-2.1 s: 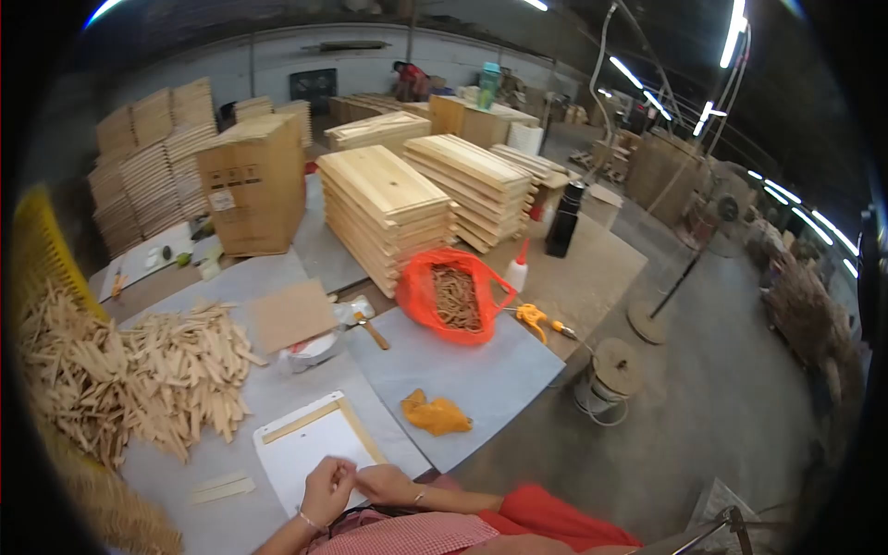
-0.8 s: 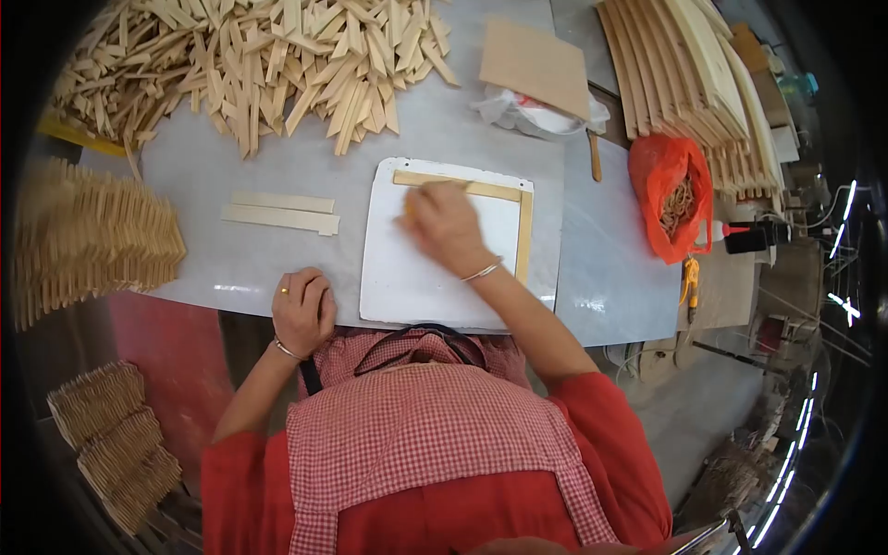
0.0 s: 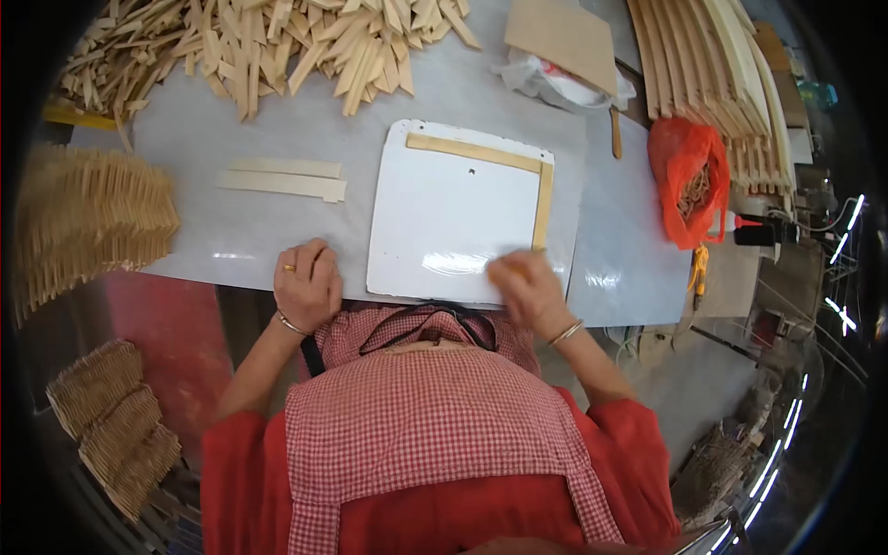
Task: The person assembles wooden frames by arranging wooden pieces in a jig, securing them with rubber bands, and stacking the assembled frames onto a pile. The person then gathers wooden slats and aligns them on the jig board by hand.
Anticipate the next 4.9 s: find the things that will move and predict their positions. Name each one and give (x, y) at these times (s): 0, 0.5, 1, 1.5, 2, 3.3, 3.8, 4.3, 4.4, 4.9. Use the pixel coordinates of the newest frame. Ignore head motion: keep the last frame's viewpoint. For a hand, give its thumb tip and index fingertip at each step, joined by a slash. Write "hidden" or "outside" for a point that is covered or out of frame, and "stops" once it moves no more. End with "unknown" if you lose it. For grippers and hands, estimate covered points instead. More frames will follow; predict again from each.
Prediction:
yellow cloth: (495, 271) (509, 229) (612, 252) stops
bunch of wooden slats: hidden hidden (377, 71) (350, 88) (435, 118) (464, 134) stops
wooden slat: hidden hidden hidden hidden (434, 153) (437, 270) (455, 272) stops
wooden slat: hidden hidden hidden hidden hidden (462, 202) (458, 264) stops
wooden slat: hidden hidden hidden hidden hidden (493, 208) (493, 208) (452, 252) (458, 256) (458, 256)
wooden slat: hidden hidden hidden hidden (391, 151) (391, 151) (391, 151) (391, 151) (391, 151) (454, 219)
left hand: (330, 268)/(330, 251) (311, 241)/(307, 230) (258, 57)/(233, 74) (327, 49)/(295, 52) (450, 153)/(432, 116) (402, 267)/(413, 258) (420, 270)/(430, 262) (420, 268)/(435, 252) stops
right hand: (502, 282)/(492, 266) (511, 248)/(503, 233) (534, 151)/(543, 129) (350, 51)/(376, 58) (447, 128)/(446, 115) (482, 231)/(493, 218) (490, 263)/(486, 248) (475, 253)/(466, 244) (457, 217)/(451, 205) (479, 231)/(481, 223)

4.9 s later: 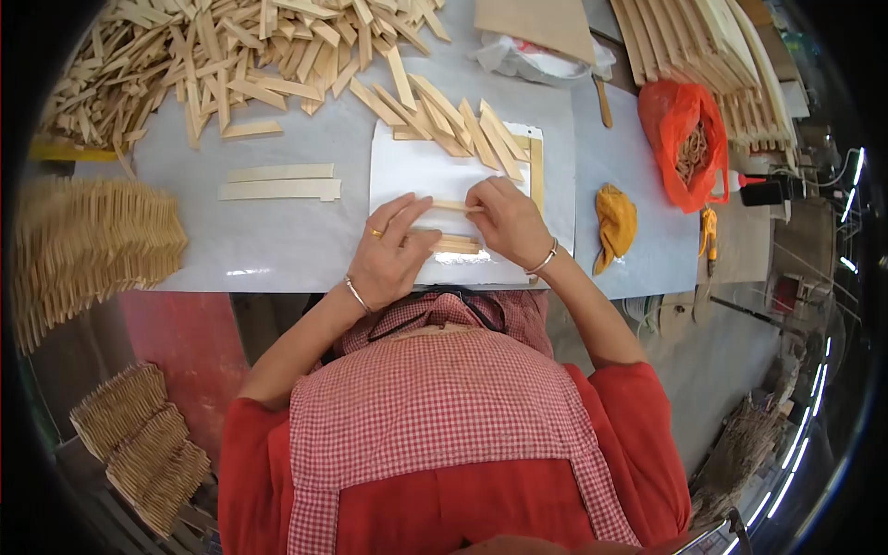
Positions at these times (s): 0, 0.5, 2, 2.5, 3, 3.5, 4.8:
wooden slat: (451, 205) (463, 236) hidden hidden hidden hidden hidden
wooden slat: (499, 148) (499, 148) (494, 129) (466, 231) hidden hidden hidden
wooden slat: (504, 130) (504, 130) (504, 130) (504, 125) (462, 223) hidden hidden
wooden slat: (477, 133) (476, 134) (464, 237) hidden hidden hidden hidden
wooden slat: hidden hidden (440, 133) (440, 133) (440, 133) (453, 161) (461, 221)
left hand: (424, 250)/(433, 234) (424, 252)/(439, 228) (433, 263)/(442, 233) (435, 261)/(442, 228) (437, 263)/(441, 226) stops
right hand: (474, 213)/(475, 204) (502, 171)/(511, 153) (500, 163)/(504, 147) (511, 171)/(517, 153) (479, 207)/(471, 194) (480, 187)/(479, 173) (449, 123)/(454, 114)

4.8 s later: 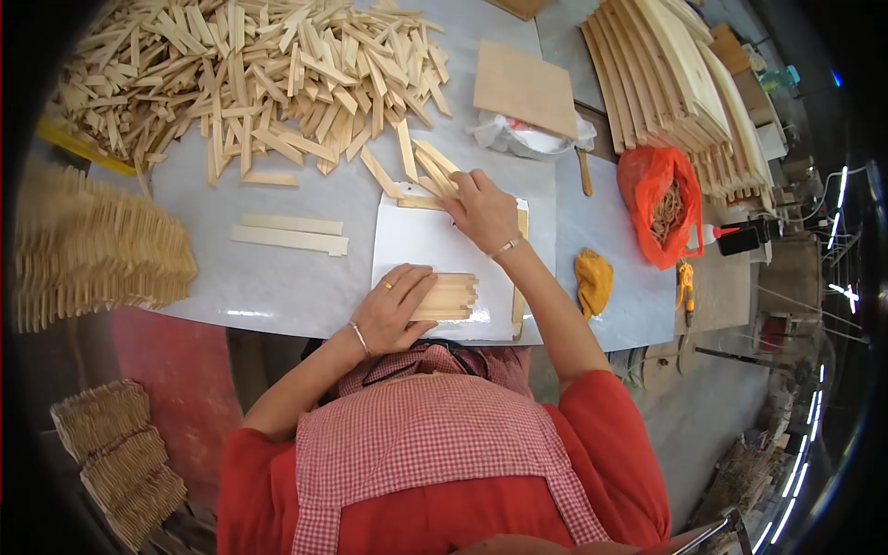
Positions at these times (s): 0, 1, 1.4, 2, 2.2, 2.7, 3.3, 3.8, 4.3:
wooden slat: (436, 178) (440, 228) (444, 257) (452, 269) (452, 269) hidden hidden hidden hidden
wooden slat: hidden (455, 178) (455, 178) (448, 177) (464, 181) (456, 219) (447, 267) hidden hidden
wooden slat: (379, 172) (379, 172) (379, 172) (379, 172) (379, 172) (379, 172) (387, 170) (439, 265) (439, 265)
right hand: (447, 194)/(452, 186) (464, 238)/(478, 229) (462, 259)/(462, 250) (473, 196)/(478, 191) (478, 201)/(483, 199) (434, 252)/(431, 226) (404, 188)/(406, 178) (446, 248)/(440, 238) (390, 174)/(398, 164)

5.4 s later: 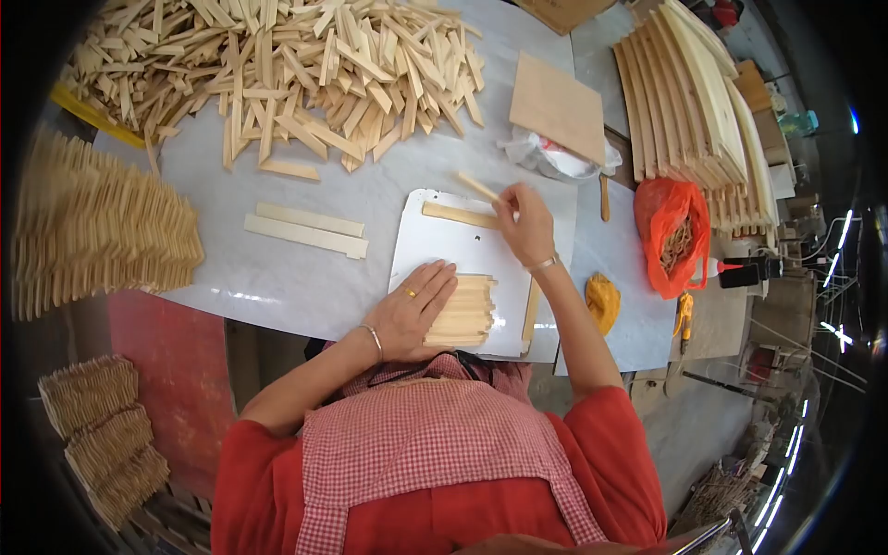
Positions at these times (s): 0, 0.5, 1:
wooden slat: (479, 187) (472, 272) (472, 272)
wooden slat: hidden (468, 102) (455, 240)
right hand: (498, 205)/(503, 201) (456, 124)/(458, 120) (486, 241)/(486, 233)

